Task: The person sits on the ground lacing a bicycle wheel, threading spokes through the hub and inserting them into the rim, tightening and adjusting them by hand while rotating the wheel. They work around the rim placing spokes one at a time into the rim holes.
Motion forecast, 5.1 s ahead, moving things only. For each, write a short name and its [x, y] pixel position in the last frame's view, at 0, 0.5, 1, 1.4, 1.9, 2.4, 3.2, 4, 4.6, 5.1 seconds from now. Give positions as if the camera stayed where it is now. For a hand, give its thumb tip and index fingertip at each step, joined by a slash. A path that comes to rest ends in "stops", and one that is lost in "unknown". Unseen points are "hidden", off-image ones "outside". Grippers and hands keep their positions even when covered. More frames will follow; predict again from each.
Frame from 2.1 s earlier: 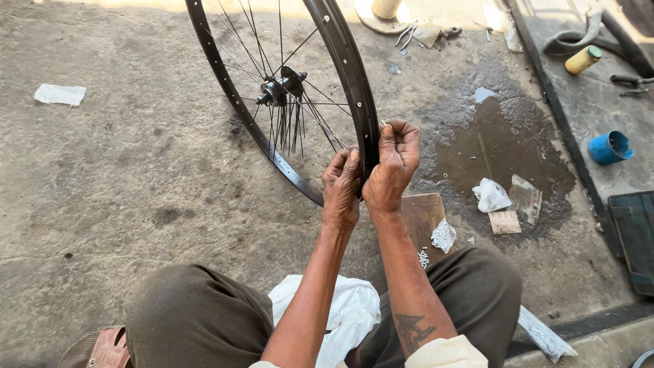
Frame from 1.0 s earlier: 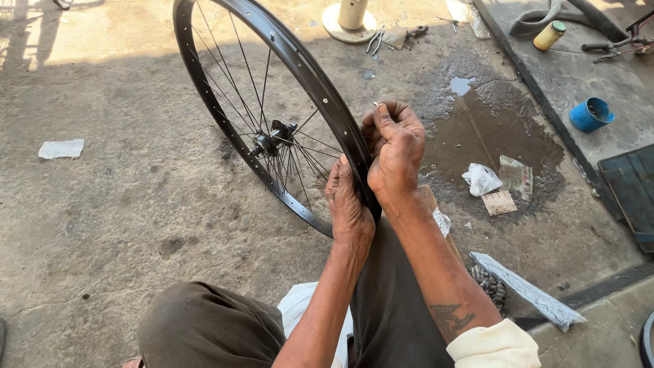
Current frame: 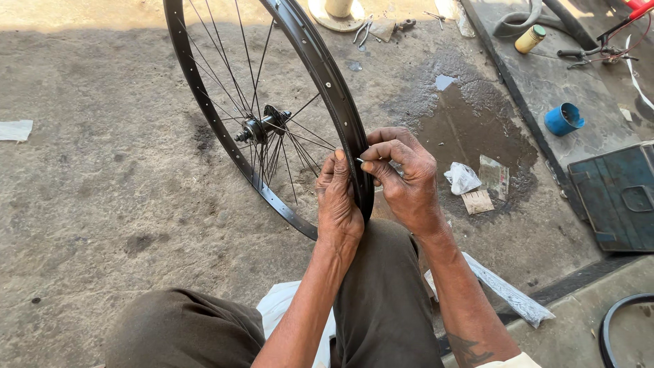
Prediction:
left hand: [339, 153]/[350, 154] [346, 151]/[357, 152] [349, 150]/[361, 149] [348, 150]/[358, 151] [348, 154]/[358, 154] [347, 157]/[330, 146] [354, 146]/[367, 152] [348, 145]/[363, 146] [347, 151]/[362, 147] [348, 155]/[359, 147]
right hand: [363, 161]/[365, 158] [365, 157]/[368, 151] [367, 156]/[370, 152] [364, 156]/[368, 153] [362, 156]/[366, 151] [357, 160]/[361, 152] [359, 154]/[361, 151] [360, 154]/[364, 150] [362, 157]/[361, 150] [298, 58]/[324, 16]

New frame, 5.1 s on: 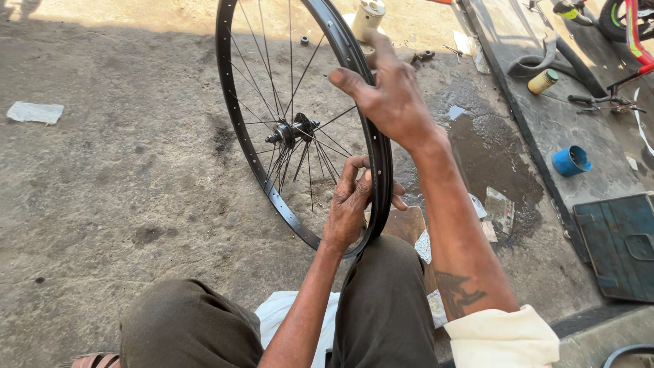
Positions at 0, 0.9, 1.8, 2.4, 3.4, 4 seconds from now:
left hand: [369, 173]/[380, 167] [377, 172]/[391, 175] [354, 161]/[359, 157] [338, 163]/[350, 158] [366, 165]/[375, 165] [382, 163]/[397, 162]
right hand: [335, 77]/[362, 42] [351, 90]/[355, 42] [367, 150]/[372, 110] [372, 149]/[376, 116] [392, 181]/[394, 169] [412, 172]/[417, 170]

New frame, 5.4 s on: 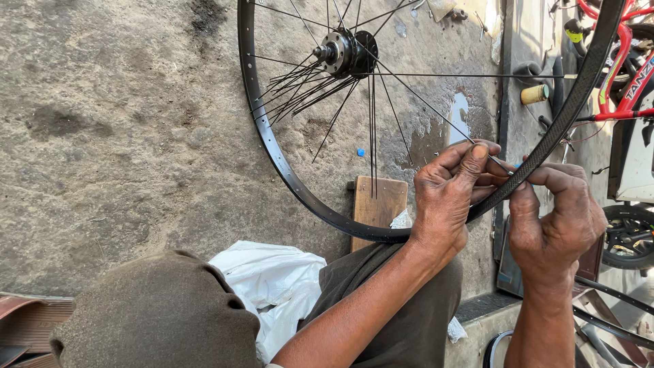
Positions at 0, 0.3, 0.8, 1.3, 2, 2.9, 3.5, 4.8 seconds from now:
left hand: [483, 151]/[494, 149] [486, 152]/[498, 153] [486, 155]/[498, 155] [483, 151]/[495, 155] [484, 165]/[490, 155] [473, 162]/[480, 153] [474, 154]/[480, 159] [463, 160]/[470, 159]
right hand: [518, 178]/[532, 180] [514, 177]/[530, 181] [524, 175]/[534, 168] [516, 171]/[531, 164] [500, 167]/[512, 165] [402, 92]/[399, 109] [396, 92]/[394, 111] [388, 91]/[386, 109]

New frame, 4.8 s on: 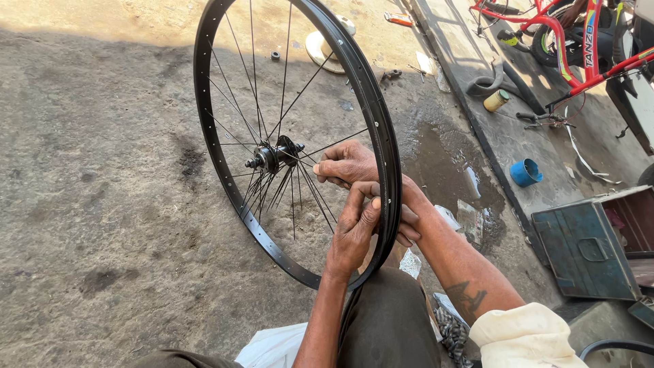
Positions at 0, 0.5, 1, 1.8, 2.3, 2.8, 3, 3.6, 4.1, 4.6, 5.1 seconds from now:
left hand: [376, 200]/[389, 195] [376, 198]/[383, 191] [372, 183]/[388, 189] [363, 185]/[369, 186] [370, 193]/[378, 189] [366, 191]/[378, 190] [370, 173]/[386, 188] [362, 193]/[377, 188] [368, 192]/[382, 192] [376, 193]/[386, 188] [372, 189]/[382, 185]

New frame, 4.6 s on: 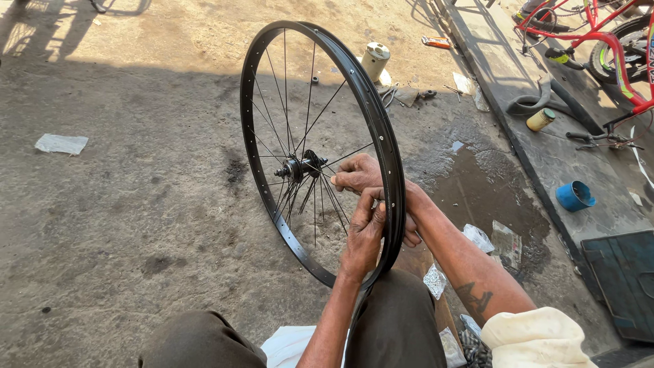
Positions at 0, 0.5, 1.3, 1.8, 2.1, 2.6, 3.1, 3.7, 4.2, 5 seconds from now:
black spoked bicycle wheel: [301, 167] [298, 167] [298, 166] [298, 166] [298, 166] [302, 168] [310, 176] [320, 180] stops
left hand: [384, 202]/[397, 199] [382, 199]/[393, 196] [372, 202]/[389, 199] [378, 194]/[397, 197] [384, 195]/[399, 191] [398, 204]/[410, 203] [329, 195]/[333, 193] [325, 202]/[298, 191] [290, 200]/[284, 197] [370, 58]/[349, 80]
right hand: [334, 180]/[342, 189] [329, 179]/[337, 189] [330, 176]/[339, 187] [332, 175]/[341, 186] [427, 77]/[402, 88] [368, 104]/[383, 55] [403, 131]/[409, 80] [422, 151]/[427, 99] [427, 154]/[435, 103] [355, 201]/[366, 176]

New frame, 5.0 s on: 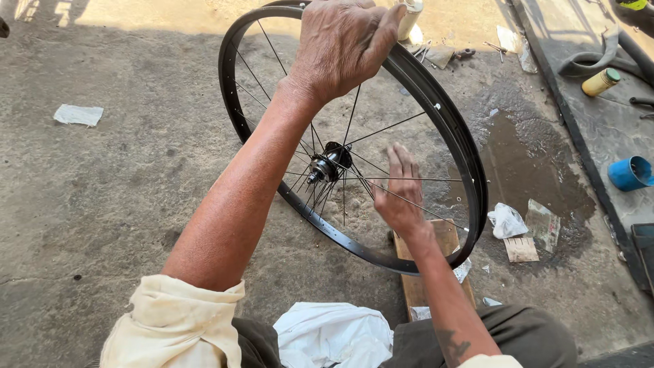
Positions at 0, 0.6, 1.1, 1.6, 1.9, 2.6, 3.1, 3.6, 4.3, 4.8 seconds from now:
black spoked bicycle wheel: [331, 164] [330, 162] [328, 161] [328, 160] [329, 168] [343, 176] [344, 175] [341, 181] [312, 181] [301, 191]
left hand: [397, 15]/[370, 44] [391, 28]/[374, 52] [393, 24]/[376, 48] [405, 28]/[386, 55] [396, 29]/[398, 19] [321, 145]/[300, 116] [343, 219]/[313, 181] [353, 209]/[321, 175] [305, 211]/[281, 175] [296, 219]/[275, 189]
right hand: [374, 180]/[387, 153] [396, 127]/[394, 122] [369, 174]/[366, 173] [360, 147]/[332, 157] [362, 182]/[340, 168] [345, 186]/[338, 178] [350, 189]/[339, 177] [351, 191]/[353, 193] [312, 189]/[301, 184] [299, 197]/[287, 195]

